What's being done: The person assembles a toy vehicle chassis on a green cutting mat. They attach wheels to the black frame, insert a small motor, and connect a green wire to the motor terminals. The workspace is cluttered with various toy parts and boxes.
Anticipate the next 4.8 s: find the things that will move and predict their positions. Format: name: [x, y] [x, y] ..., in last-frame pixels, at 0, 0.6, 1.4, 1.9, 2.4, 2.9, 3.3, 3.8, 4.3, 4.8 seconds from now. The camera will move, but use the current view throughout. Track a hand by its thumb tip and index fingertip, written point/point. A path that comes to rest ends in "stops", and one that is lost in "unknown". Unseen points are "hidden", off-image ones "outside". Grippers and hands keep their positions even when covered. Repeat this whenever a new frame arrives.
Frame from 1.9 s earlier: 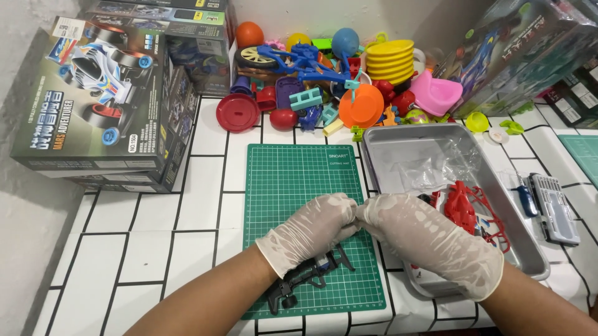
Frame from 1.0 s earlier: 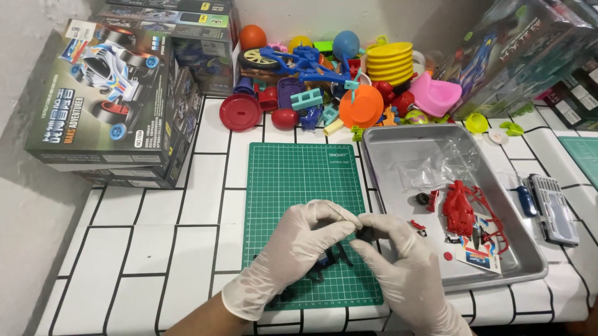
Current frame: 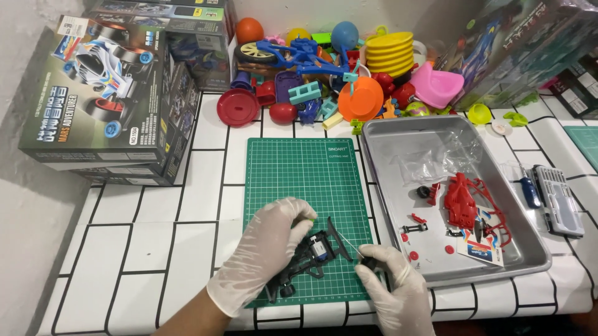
black toy car chassis: [306, 258] [321, 254] [316, 256] [317, 273] [322, 277] [324, 278] [326, 279] [327, 279] [333, 281] [335, 284]
black wheel on metal axle: [369, 264] [367, 300] [358, 278] [364, 277] [367, 282] [368, 283] [368, 291] [366, 302] [371, 297] [372, 299]
small lime green gear: hidden hidden [313, 230] [319, 246] [321, 253] [323, 255] [323, 257] [325, 261] [329, 278] [330, 281]
left hand: [310, 221]/[314, 221] [317, 233]/[317, 233] [310, 231]/[315, 233] [315, 250]/[321, 248] [317, 257]/[322, 253] [319, 258]/[323, 253] [320, 262]/[321, 257] [321, 265]/[321, 262] [325, 278]/[327, 276] [328, 281]/[331, 279]
right hand: [359, 270]/[361, 249] [351, 303]/[353, 292] [345, 285]/[350, 266] [357, 285]/[358, 267] [360, 289]/[358, 275] [364, 291]/[359, 274] [362, 301]/[360, 281] [358, 317]/[358, 293] [369, 309]/[368, 287] [369, 312]/[367, 289]

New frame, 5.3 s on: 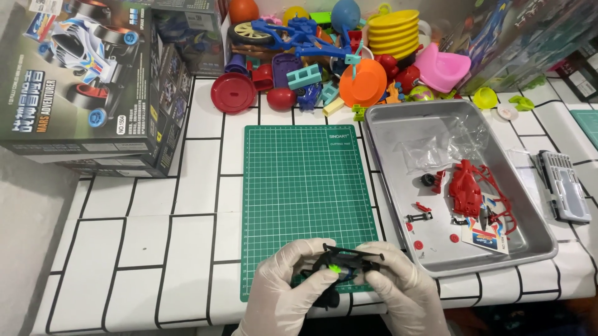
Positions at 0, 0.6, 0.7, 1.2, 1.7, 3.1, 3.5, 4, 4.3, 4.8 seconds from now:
black toy car chassis: [340, 271] [332, 274] [332, 272] [328, 275] [328, 281] [330, 282] [345, 269] stops
black wheel on metal axle: [370, 266] [366, 272] [365, 271] [366, 270] [367, 280] [368, 273] [367, 246] [366, 246] [360, 245] [360, 243]
small lime green gear: [335, 269] [323, 263] [324, 263] [313, 257] [321, 269] [322, 271] [342, 275] [355, 306] [351, 300] [345, 296]
left hand: [336, 272]/[335, 249] [323, 264]/[315, 242] [322, 263]/[321, 251] [311, 259]/[316, 255] [317, 261]/[327, 264] [320, 265]/[331, 267] [335, 268]/[343, 268] [349, 290]/[352, 294] [346, 290]/[352, 286] [336, 286]/[345, 290]
right hand: [369, 277]/[357, 261] [366, 282]/[360, 261] [365, 282]/[358, 261] [365, 279]/[360, 258] [364, 294]/[361, 269] [367, 285]/[366, 258] [371, 257]/[370, 240] [346, 313]/[373, 231] [343, 300]/[367, 231] [346, 303]/[368, 227]

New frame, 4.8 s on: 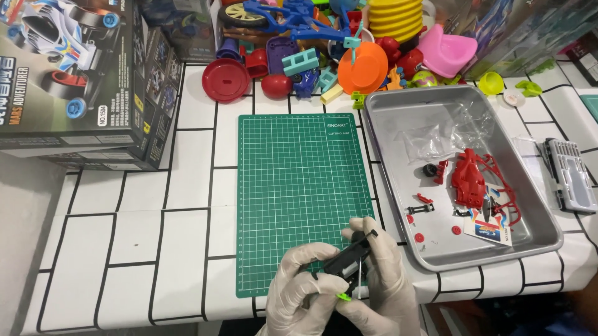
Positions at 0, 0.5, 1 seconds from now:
small lime green gear: [344, 297] [330, 264] [333, 281]
left hand: [335, 286]/[344, 290] [322, 261]/[335, 262] [328, 272]/[340, 277]
right hand: [345, 303]/[368, 223] [358, 257]/[351, 221] [369, 246]/[365, 233]

